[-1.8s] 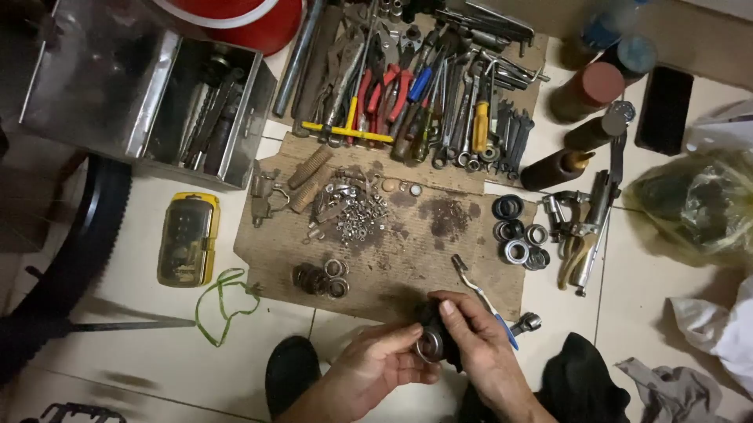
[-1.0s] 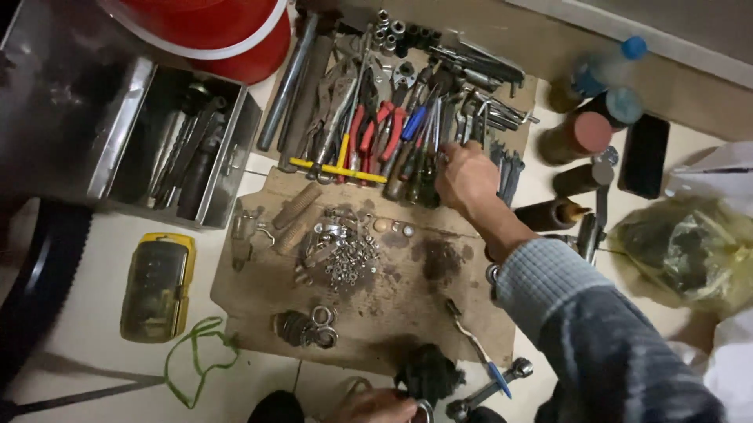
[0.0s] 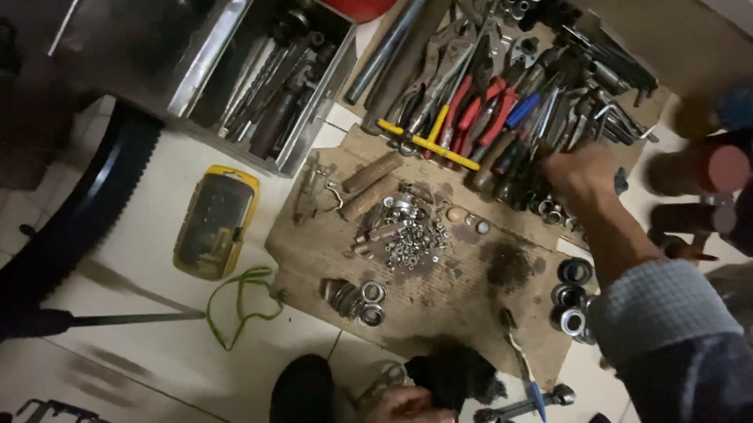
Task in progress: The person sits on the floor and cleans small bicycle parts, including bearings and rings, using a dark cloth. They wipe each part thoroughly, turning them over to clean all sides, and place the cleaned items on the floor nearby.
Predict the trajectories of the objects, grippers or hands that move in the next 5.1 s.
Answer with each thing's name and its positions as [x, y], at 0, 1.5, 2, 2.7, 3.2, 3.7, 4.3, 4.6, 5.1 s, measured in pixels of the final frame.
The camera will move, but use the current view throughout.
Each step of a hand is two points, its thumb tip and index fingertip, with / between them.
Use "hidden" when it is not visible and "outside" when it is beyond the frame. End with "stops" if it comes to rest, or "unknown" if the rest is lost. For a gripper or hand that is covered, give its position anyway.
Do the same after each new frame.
silver bearing ring: hidden hidden [443, 420] [437, 415] outside [466, 404] outside outside outside
small dark wiping cloth: [449, 374] [452, 355] [444, 349] [451, 353] [459, 380] [467, 382] outside [467, 382] [469, 388]
dark-handled screwdriver: [545, 153] outside outside outside outside outside outside outside hidden
left hand: [452, 414]/[411, 418] outside outside/[445, 412] outside/[453, 382] outside/[471, 395] [457, 399]/[471, 368] outside outside outside
right hand: [547, 162]/[556, 173] outside/[491, 415] outside/[482, 419] outside/[476, 415] outside outside outside outside outside

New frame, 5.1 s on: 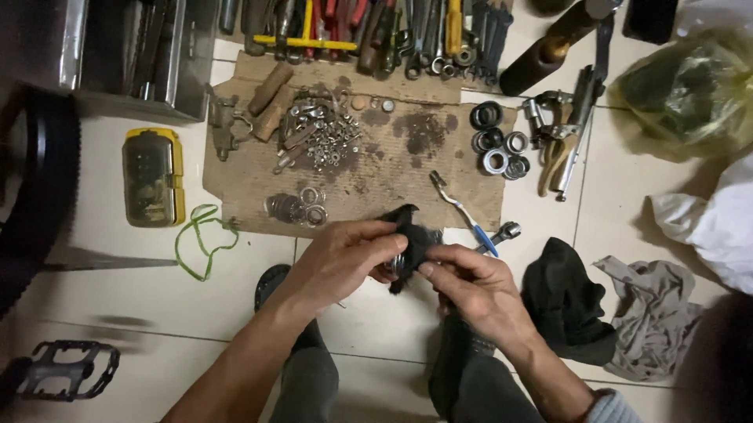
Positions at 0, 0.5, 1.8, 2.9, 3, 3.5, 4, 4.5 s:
silver bearing ring: [395, 261] [393, 284] [398, 254] [394, 267] [399, 260] [401, 246] [398, 258] [408, 249]
small dark wiping cloth: [409, 244] [408, 260] [410, 257] [412, 265] [412, 260] [416, 248] [412, 247] [414, 260]
left hand: [406, 243]/[407, 232] [411, 263]/[402, 279] [395, 254]/[402, 231] [395, 252]/[415, 251] [395, 243]/[409, 231] [405, 264]/[406, 233] [396, 240]/[410, 243] [413, 264]/[410, 232]
right hand: [426, 270]/[423, 262] [418, 278]/[413, 224] [415, 263]/[408, 256] [431, 273]/[420, 277] [419, 268]/[418, 268] [422, 259]/[419, 265] [415, 261]/[416, 275] [425, 262]/[421, 272]

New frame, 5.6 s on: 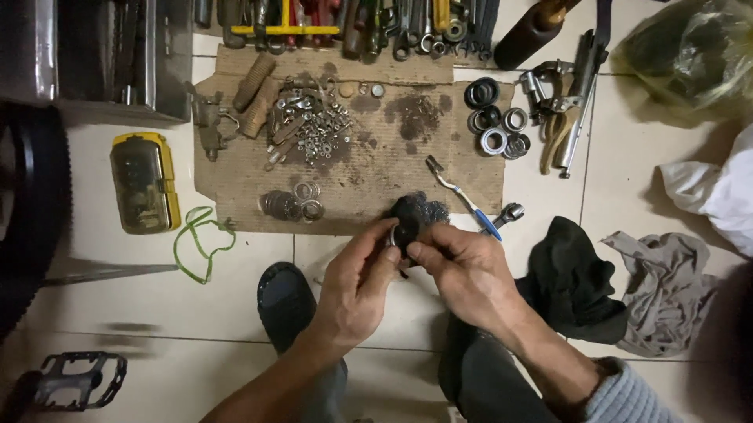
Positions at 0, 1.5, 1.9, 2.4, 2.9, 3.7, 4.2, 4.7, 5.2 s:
silver bearing ring: [397, 237] [389, 240] [384, 265] [392, 250] [392, 240] [402, 247] stops
small dark wiping cloth: [408, 227] [411, 235] [412, 256] [410, 262] [416, 258] [420, 259] [420, 289] [410, 273] [416, 265]
left hand: [391, 253]/[396, 223] [386, 254]/[391, 206] [382, 276]/[399, 237] [395, 256]/[412, 240] [386, 256]/[399, 220] [408, 260]/[413, 235] [415, 260]/[417, 236] [403, 242]/[411, 222] [404, 260]/[417, 243]
right hand: [413, 248]/[422, 266] [432, 247]/[420, 254] [437, 247]/[427, 252] [435, 263]/[427, 269] [426, 264]/[420, 272] [423, 254]/[425, 260] [425, 259]/[429, 273] [425, 249]/[427, 258] [421, 253]/[426, 262]

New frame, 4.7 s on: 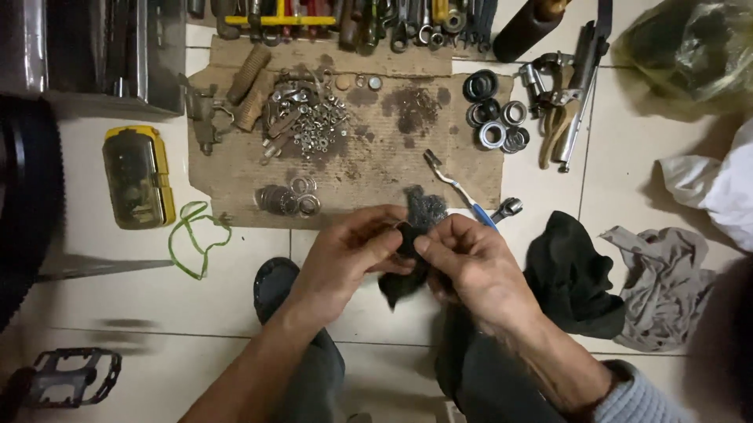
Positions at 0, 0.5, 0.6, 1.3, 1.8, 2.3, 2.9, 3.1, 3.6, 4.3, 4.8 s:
silver bearing ring: [400, 236] [401, 242] [398, 246] [398, 238] [400, 235] [396, 237] [392, 238] [395, 243] [384, 233] [391, 230] [391, 234]
small dark wiping cloth: [405, 267] [411, 259] [411, 267] [411, 254] [412, 255] [404, 257] [404, 247] [406, 257] [403, 238] [407, 232] [404, 250]
left hand: [398, 236]/[406, 216] [399, 253]/[412, 237] [394, 254]/[413, 247] [399, 265]/[401, 224] [398, 252]/[401, 219] [388, 245]/[398, 246] [394, 250]/[405, 223] [392, 251]/[404, 239] [373, 230]/[390, 211] [384, 236]/[394, 214] [382, 236]/[396, 251]
right hand: [420, 242]/[422, 251] [416, 246]/[421, 256] [414, 255]/[418, 260] [415, 247]/[413, 255] [422, 239]/[420, 250] [415, 249]/[413, 253] [418, 247]/[415, 251] [417, 244]/[415, 248] [421, 247]/[421, 246] [425, 246]/[420, 246] [407, 243]/[405, 259]

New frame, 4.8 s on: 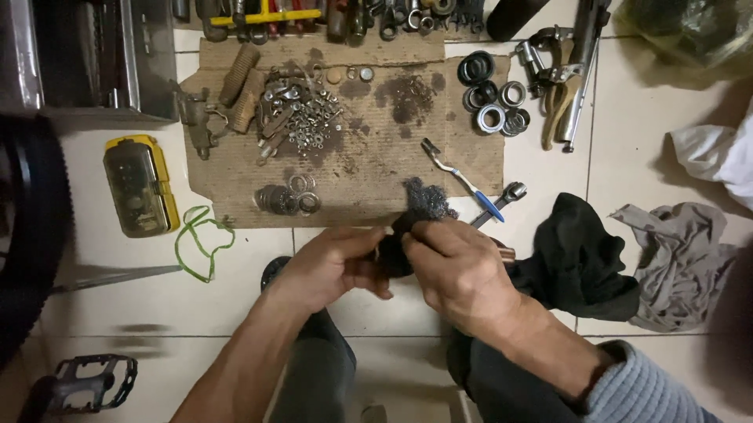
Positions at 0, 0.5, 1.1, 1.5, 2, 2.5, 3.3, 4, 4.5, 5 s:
silver bearing ring: [389, 230] [388, 234] [389, 230] [392, 234] [370, 218] [343, 197] [380, 232] [375, 209] stops
small dark wiping cloth: [400, 246] [404, 230] [404, 235] [405, 235] [397, 226] [405, 232] [385, 238] [404, 233] [405, 231] [400, 217]
left hand: [380, 233]/[396, 246] [394, 248]/[390, 218] [394, 250]/[393, 217] [394, 250]/[394, 224] [361, 213]/[376, 198] [335, 208]/[349, 172] [370, 229]/[388, 217] [371, 224]/[371, 189] [381, 230]/[373, 191] [381, 229]/[379, 200]
right hand: [403, 239]/[402, 255] [414, 252]/[409, 264] [417, 241]/[421, 243] [423, 246]/[428, 260] [419, 238]/[423, 236] [433, 263]/[429, 251] [393, 241]/[387, 234] [424, 263]/[423, 268] [423, 256]/[424, 254] [415, 232]/[416, 230]

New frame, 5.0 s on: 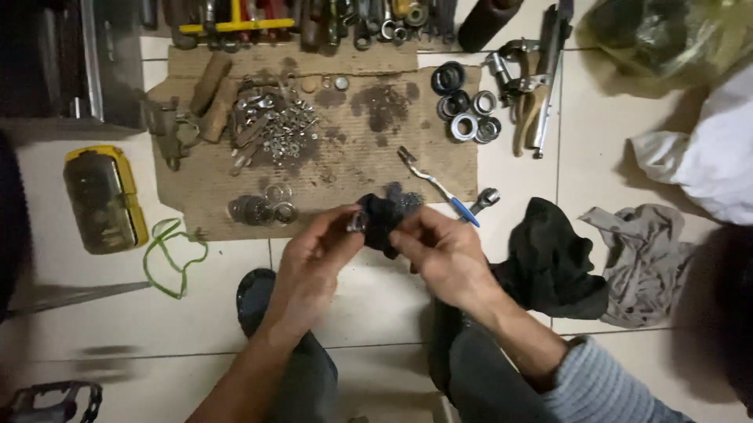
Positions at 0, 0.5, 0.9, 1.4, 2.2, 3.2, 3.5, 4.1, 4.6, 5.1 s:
silver bearing ring: [358, 221] [364, 244] [358, 245] [361, 248] [358, 255] [355, 321] stops
left hand: [360, 237]/[358, 208] [369, 251]/[361, 234] [364, 249]/[358, 235] [363, 255]/[358, 238] [366, 261]/[361, 244] [214, 202]/[194, 205] [10, 244]/[10, 157] [363, 237]/[386, 240] [329, 217]/[361, 222] [367, 285]/[359, 276]
right hand: [395, 239]/[396, 238] [401, 257]/[398, 255] [404, 263]/[400, 259] [407, 266]/[401, 265] [405, 276]/[403, 268] [403, 261]/[406, 257] [397, 261]/[400, 250] [416, 285]/[412, 283] [405, 271]/[394, 247] [420, 287]/[428, 286]

